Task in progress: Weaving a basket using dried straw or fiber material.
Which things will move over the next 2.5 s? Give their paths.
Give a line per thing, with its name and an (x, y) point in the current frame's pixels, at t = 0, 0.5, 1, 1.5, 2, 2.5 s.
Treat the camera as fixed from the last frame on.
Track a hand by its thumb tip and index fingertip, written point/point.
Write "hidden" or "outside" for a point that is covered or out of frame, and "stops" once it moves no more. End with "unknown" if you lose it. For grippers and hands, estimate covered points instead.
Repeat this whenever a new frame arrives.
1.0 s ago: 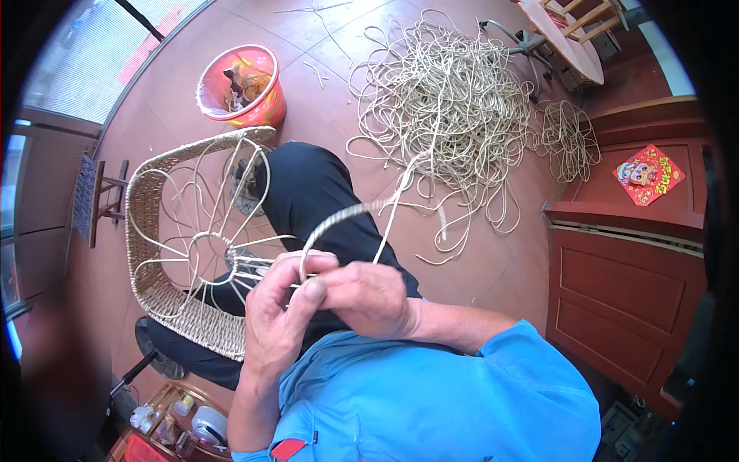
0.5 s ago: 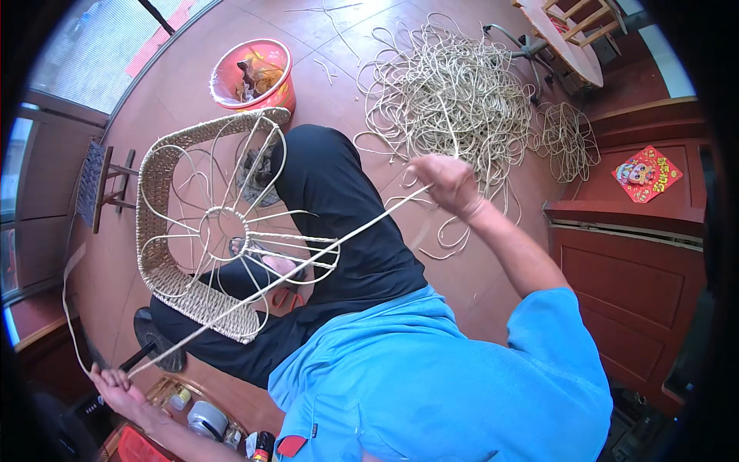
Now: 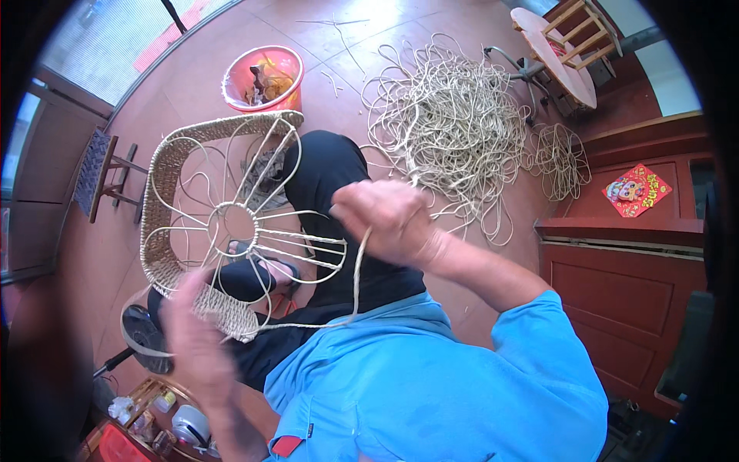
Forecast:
long straw cord strand: (356, 289) (275, 248) (310, 268) (344, 222) (215, 299) (277, 284)
left hand: (206, 305)/(195, 270) (151, 326)/(174, 331) (105, 395)/(113, 394) (297, 313)/(286, 269) (131, 352)/(140, 358) (276, 290)/(276, 271)
right hand: (349, 206)/(353, 201) (359, 177)/(361, 171) (467, 129)/(470, 132) (298, 302)/(283, 297) (319, 253)/(320, 245) (292, 278)/(293, 267)

